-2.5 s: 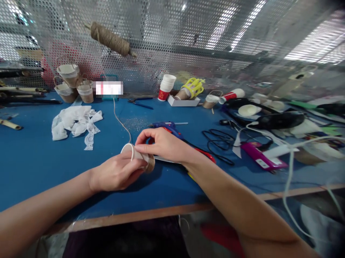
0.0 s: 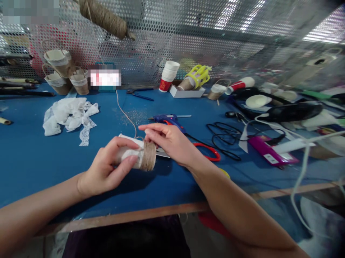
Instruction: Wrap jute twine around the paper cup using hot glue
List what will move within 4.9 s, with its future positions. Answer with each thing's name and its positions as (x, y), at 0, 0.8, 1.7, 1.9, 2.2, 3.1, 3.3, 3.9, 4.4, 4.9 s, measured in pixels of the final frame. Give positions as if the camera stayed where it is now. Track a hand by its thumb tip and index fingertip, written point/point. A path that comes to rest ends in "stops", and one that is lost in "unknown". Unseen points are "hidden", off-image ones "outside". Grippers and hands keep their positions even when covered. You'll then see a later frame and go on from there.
twine-wrapped paper cup: (138, 153) (129, 142) (130, 139) (133, 141) (136, 147) (133, 137) (131, 141) (130, 143) (130, 142) (127, 140)
blue hot glue gun: (167, 120) (167, 120) (167, 120) (167, 120) (167, 120) (167, 120) (167, 120) (167, 120) (171, 105) (163, 129)
jute twine strand: (134, 127) (124, 118) (121, 113) (123, 115) (124, 117) (122, 113) stops
left hand: (133, 156)/(135, 148) (128, 137)/(128, 134) (129, 139)/(131, 126) (131, 144)/(136, 128) (134, 155)/(144, 139) (131, 144)/(135, 126) (130, 140)/(135, 129) (128, 135)/(131, 135) (126, 136)/(129, 133) (124, 131)/(127, 132)
right hand: (146, 131)/(139, 131) (136, 149)/(143, 144) (142, 136)/(147, 141) (147, 131)/(147, 130) (147, 130)/(135, 137) (143, 133)/(148, 131) (142, 137)/(146, 133) (174, 119)/(175, 119) (173, 119)/(174, 115) (160, 141)/(172, 152)

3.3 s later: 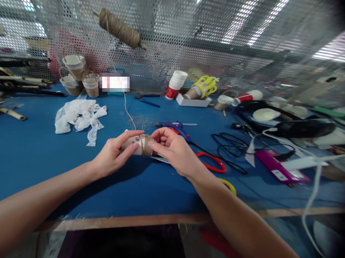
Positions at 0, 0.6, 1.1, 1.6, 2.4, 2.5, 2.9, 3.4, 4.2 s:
blue hot glue gun: (174, 126) (174, 126) (179, 114) (172, 136) (168, 142) stops
left hand: (137, 144)/(142, 133) (135, 139)/(137, 139) (133, 140)/(136, 137) (131, 135)/(133, 135) stops
right hand: (149, 142)/(152, 138) (180, 126)/(181, 126) (179, 126)/(180, 122) (166, 148)/(177, 159) (163, 151)/(168, 157) (164, 151)/(169, 158) (164, 152)/(172, 157) (164, 154)/(172, 160) (164, 154)/(170, 158)

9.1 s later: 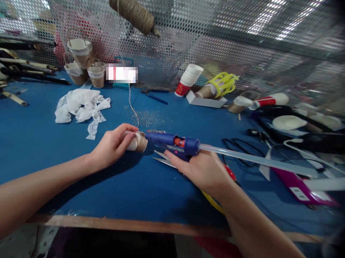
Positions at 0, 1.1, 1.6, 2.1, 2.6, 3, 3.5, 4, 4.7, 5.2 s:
blue hot glue gun: (175, 143) (175, 151) (176, 148) (178, 142) (179, 147) (180, 144) (179, 142) stops
left hand: (133, 134)/(137, 132) (134, 133)/(137, 132) (134, 134)/(137, 132) (134, 138)/(138, 134) (134, 137)/(138, 133) (134, 138)/(138, 134) (134, 140)/(139, 135) stops
right hand: (168, 151)/(179, 164) (171, 158)/(173, 164) (170, 156)/(175, 162) (171, 151)/(183, 166) (172, 156)/(183, 169) (173, 153)/(184, 166) (172, 150)/(176, 157) (171, 153)/(183, 164) (172, 153)/(189, 168) (171, 151)/(183, 163)

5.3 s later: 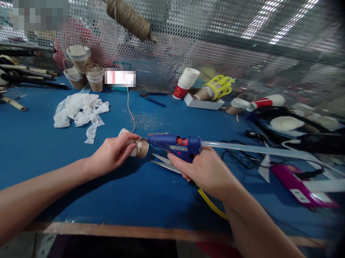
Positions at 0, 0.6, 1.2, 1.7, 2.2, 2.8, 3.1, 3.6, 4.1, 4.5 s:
twine-wrapped paper cup: (135, 145) (135, 145) (134, 145) (135, 146) (143, 167) (142, 164) (140, 162) (141, 166) stops
blue hot glue gun: (176, 144) (178, 148) (192, 122) (177, 129) stops
jute twine strand: (132, 115) (132, 115) (132, 115) (132, 115) (129, 126) (138, 126) (147, 129) (147, 129) (146, 131) (143, 132)
left hand: (133, 145)/(138, 140) (132, 143)/(138, 137) (132, 141)/(136, 137) (135, 150)/(142, 143) (145, 183)/(158, 180) (138, 162)/(148, 149) (139, 152)/(143, 140) (140, 156)/(146, 143) (137, 162)/(147, 149) (135, 165)/(147, 153)
right hand: (169, 155)/(180, 166) (170, 159)/(188, 175) (185, 130)/(190, 135) (176, 131)/(182, 139) (139, 151)/(132, 157) (154, 141)/(157, 141) (160, 140)/(158, 136) (156, 141)/(155, 137) (154, 144)/(151, 141) (150, 148)/(148, 145)

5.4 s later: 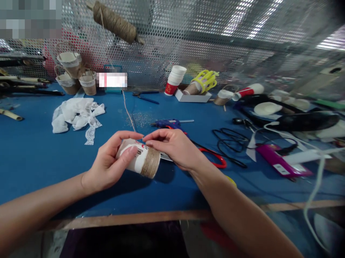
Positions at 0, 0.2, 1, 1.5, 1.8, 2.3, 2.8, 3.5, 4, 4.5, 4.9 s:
twine-wrapped paper cup: (140, 158) (139, 157) (138, 138) (131, 140) (131, 141) (132, 140) (133, 140) stops
blue hot glue gun: (169, 124) (169, 124) (169, 124) (169, 124) (169, 124) (170, 121) (172, 128) (168, 139) (167, 143) stops
jute twine strand: (131, 120) (130, 121) (121, 114) (116, 113) stops
left hand: (136, 148)/(140, 139) (134, 147)/(139, 139) (134, 143)/(136, 124) (130, 133)/(134, 131) (128, 133)/(131, 133) (128, 133)/(131, 132) (129, 134)/(132, 133) (131, 135)/(133, 133) stops
right hand: (145, 143)/(143, 141) (144, 144)/(143, 142) (149, 132)/(154, 141) (151, 133)/(153, 141) (184, 113)/(177, 111) (176, 129)/(176, 123) (164, 140)/(165, 144) (164, 149)/(171, 158) (165, 150)/(167, 156) (164, 150)/(167, 155) (167, 151)/(168, 156)

